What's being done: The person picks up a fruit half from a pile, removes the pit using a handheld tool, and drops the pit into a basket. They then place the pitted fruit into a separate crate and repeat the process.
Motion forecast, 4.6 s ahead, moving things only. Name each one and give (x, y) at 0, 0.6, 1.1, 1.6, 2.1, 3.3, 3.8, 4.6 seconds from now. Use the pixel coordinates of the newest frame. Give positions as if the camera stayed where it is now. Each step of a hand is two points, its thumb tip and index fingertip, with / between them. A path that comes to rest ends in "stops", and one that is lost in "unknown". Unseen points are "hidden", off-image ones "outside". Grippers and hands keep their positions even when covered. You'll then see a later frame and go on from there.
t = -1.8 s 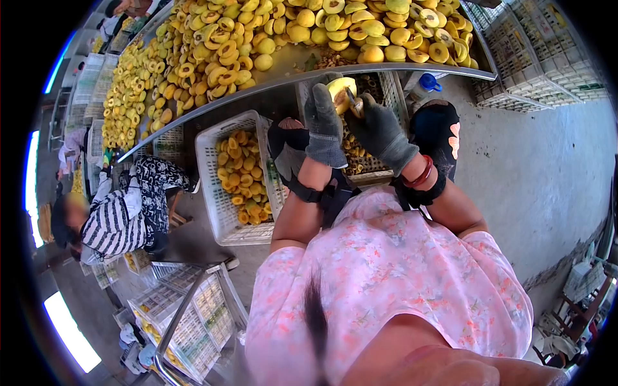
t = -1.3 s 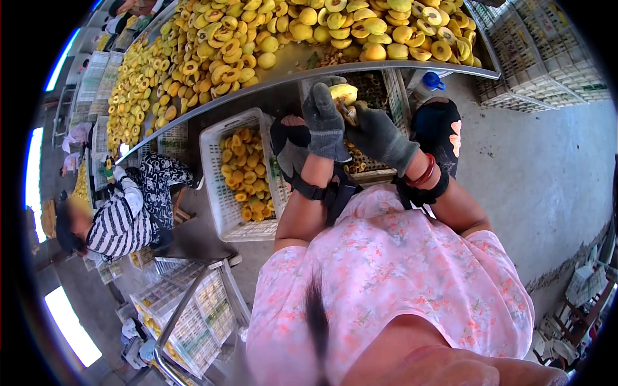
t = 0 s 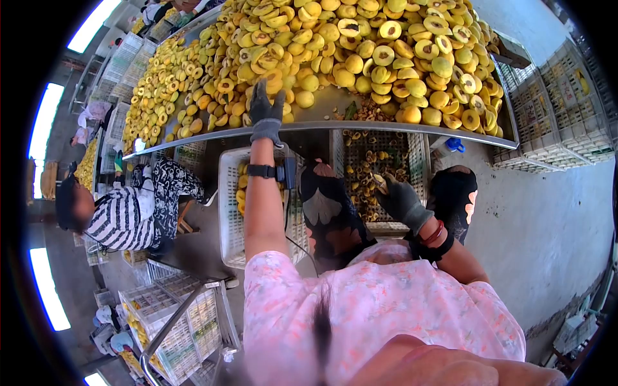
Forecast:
wooden-handled pitting tool: (379, 181) (374, 175) (381, 183) (393, 162) (391, 152) (392, 162) (400, 163) (409, 168)
left hand: (284, 91)/(264, 79) (333, 60)/(320, 34) (347, 100)/(335, 83) (328, 15)/outside (347, 3)/outside (373, 65)/(356, 49) (371, 74)/(359, 65) (376, 102)/(367, 89)
right hand: (377, 192)/(383, 178) (373, 182)/(379, 174) (379, 190)/(385, 182) (392, 169)/(398, 156) (388, 158)/(392, 148) (392, 170)/(398, 166) (397, 168)/(403, 163) (405, 173)/(412, 172)

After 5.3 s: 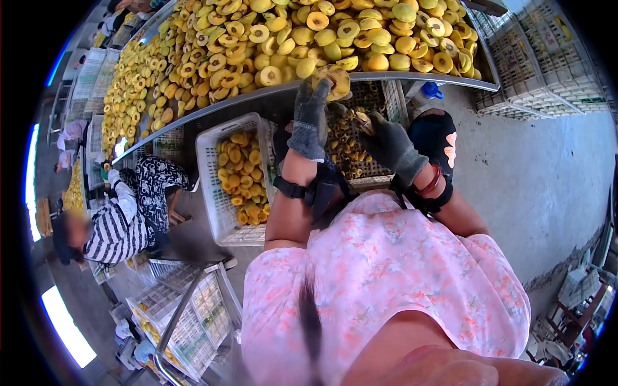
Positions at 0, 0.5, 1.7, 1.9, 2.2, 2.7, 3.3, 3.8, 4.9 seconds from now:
wooden-handled pitting tool: (363, 122) (362, 123) (367, 123) (368, 124) (365, 122) (364, 123) (360, 133) (359, 146) (350, 137)
browned yellow peach half: (333, 83) (331, 99) (353, 112) (353, 112) (349, 110) (349, 110) (351, 114) (352, 126) hidden
yellow peach half: (306, 68) (306, 68) (306, 68) (306, 68) (306, 68) (306, 68) (306, 68) (306, 68) (289, 74)
left hand: (326, 81)/(330, 74) (332, 103)/(321, 86) (359, 123)/(349, 99) (359, 123)/(347, 99) (355, 120)/(344, 96) (356, 123)/(343, 97) (351, 125)/(347, 101) (349, 128)/(351, 111) (306, 78)/(286, 65)
right hand: (362, 134)/(370, 118) (358, 138)/(360, 128) (355, 140)/(363, 125) (354, 142)/(361, 128) (354, 138)/(356, 124) (353, 137)/(354, 120) (353, 150)/(351, 144) (356, 163)/(356, 163) (346, 149)/(350, 148)

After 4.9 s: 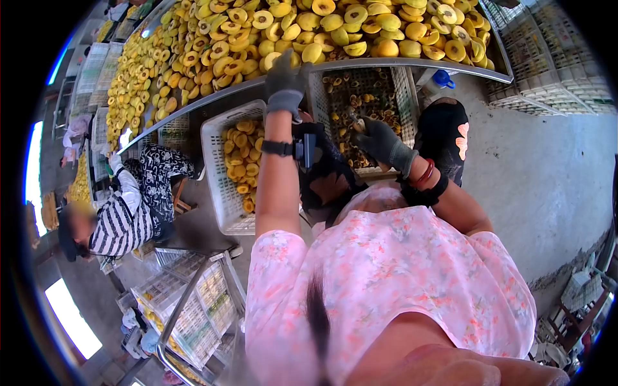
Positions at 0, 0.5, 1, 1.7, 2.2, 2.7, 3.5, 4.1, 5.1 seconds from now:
wooden-handled pitting tool: (357, 124) (368, 111) (367, 114) (361, 134) (359, 133) (361, 119) (364, 114) (365, 120) (359, 138)
yellow peach half: (293, 59) (316, 62) (356, 105) (359, 113) hidden hidden hidden hidden hidden
yellow peach half: (273, 62) (273, 62) (273, 62) (273, 62) (273, 62) (273, 61) (346, 108) (352, 113) (351, 123)
left hand: (311, 63)/(290, 50) (304, 61)/(314, 58) (340, 95)/(352, 83) (346, 101)/(353, 96) (225, 113)/(220, 117) (279, 59)/(262, 62) (330, 94)/(341, 84) (323, 103)/(357, 90) (318, 106)/(357, 103)
right hand: (353, 137)/(358, 137) (362, 125)/(369, 117) (362, 126)/(372, 111) (357, 153)/(357, 153) (360, 145)/(364, 134) (361, 132)/(369, 123) (362, 128)/(372, 110) (356, 137)/(363, 128) (357, 158)/(358, 154)

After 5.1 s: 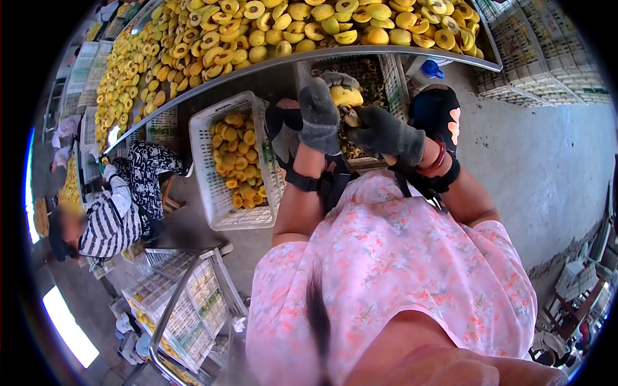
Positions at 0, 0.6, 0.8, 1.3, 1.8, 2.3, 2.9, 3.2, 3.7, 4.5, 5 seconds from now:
wooden-handled pitting tool: (351, 118) (348, 126) (350, 129) (344, 117) (353, 93) (361, 97) (356, 85) (357, 92) (364, 94) (363, 97) (358, 100)
yellow peach half: (346, 96) (351, 104) (353, 107) (334, 91) hidden hidden hidden hidden hidden hidden hidden
yellow-green peach half: (283, 49) (283, 49) (283, 49) (283, 49) (283, 49) (284, 47) (317, 52) (340, 74) (347, 77) (351, 77) (353, 80)
left hand: (312, 81)/(350, 82) (346, 87)/(356, 93) (349, 90)/(359, 96) (297, 63)/(335, 74) (199, 104)/(196, 112) (285, 46)/(265, 47) (327, 54)/(304, 41) (319, 69)/(335, 59) (335, 86)/(340, 60) (334, 80)/(347, 63) (330, 75)/(353, 67)
right hand: (351, 137)/(351, 134) (345, 140)/(342, 135) (348, 143)/(345, 141) (339, 130)/(343, 114) (351, 104)/(356, 94) (358, 104)/(362, 104) (351, 96)/(357, 83) (352, 105)/(360, 89) (356, 108)/(356, 96) (355, 112)/(367, 101) (351, 112)/(354, 104)

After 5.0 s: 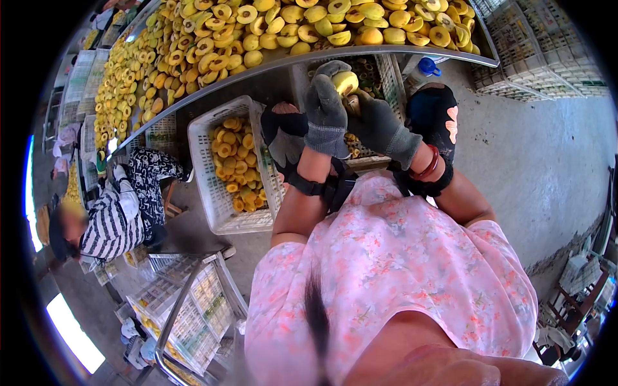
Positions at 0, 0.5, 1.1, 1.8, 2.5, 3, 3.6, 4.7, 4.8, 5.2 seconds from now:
wooden-handled pitting tool: (351, 103) (347, 114) (343, 128) (347, 113) (383, 81) (378, 75) (361, 94) (363, 103) (362, 105) (356, 116)
yellow-green peach half: (344, 84) (342, 94) (343, 106) hidden hidden hidden hidden hidden hidden hidden
yellow peach half: (300, 48) (300, 48) (300, 48) (300, 48) (343, 34) (350, 79) (344, 83) (352, 88) (353, 88) (346, 98)
left hand: (320, 80)/(344, 71) (322, 83)/(345, 82) (324, 92)/(351, 93) (222, 101)/(214, 102) (353, 45)/(335, 27) (347, 75)/(343, 64) (334, 85)/(342, 68) (337, 79)/(354, 70) (338, 79)/(355, 72) (314, 80)/(347, 84)
right hand: (345, 115)/(348, 107) (342, 132)/(337, 127) (340, 144)/(337, 142) (345, 126)/(352, 124) (372, 91)/(375, 94) (365, 84)/(367, 78) (353, 108)/(364, 97) (359, 120)/(357, 118) (357, 120)/(357, 120) (356, 134)/(349, 132)

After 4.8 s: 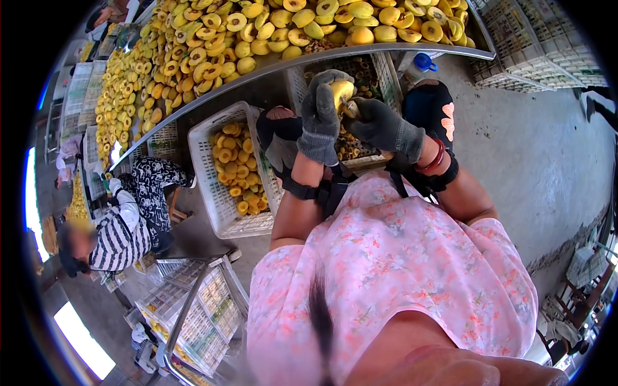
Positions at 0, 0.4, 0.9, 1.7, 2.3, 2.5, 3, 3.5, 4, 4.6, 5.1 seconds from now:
wooden-handled pitting tool: (351, 109) (346, 120) (347, 130) (329, 126) (328, 110) (336, 109) (349, 107) (348, 93) (351, 100) (349, 101) (343, 111)
yellow peach half: (341, 93) (334, 104) (340, 114) (286, 106) hidden hidden hidden hidden hidden hidden hidden
yellow peach half: (298, 37) (298, 37) (298, 37) (298, 37) (298, 37) (298, 37) (301, 35) (308, 62) (336, 82) (339, 79) (337, 86)
left hand: (323, 86)/(342, 76) (299, 89)/(335, 88) (319, 95)/(346, 100) (246, 95)/(289, 87) (209, 134)/(203, 137) (273, 57)/(261, 60) (311, 38)/(284, 31) (312, 62)/(295, 50) (317, 74)/(321, 71) (330, 86)/(335, 68) (312, 80)/(333, 70)
right hand: (348, 125)/(348, 124) (347, 139)/(339, 137) (341, 150)/(340, 148) (327, 141)/(327, 130) (325, 122)/(332, 117) (331, 123)/(340, 115) (345, 116)/(352, 112) (340, 107)/(347, 101) (342, 111)/(338, 103) (342, 115)/(341, 121) (336, 127)/(335, 131)

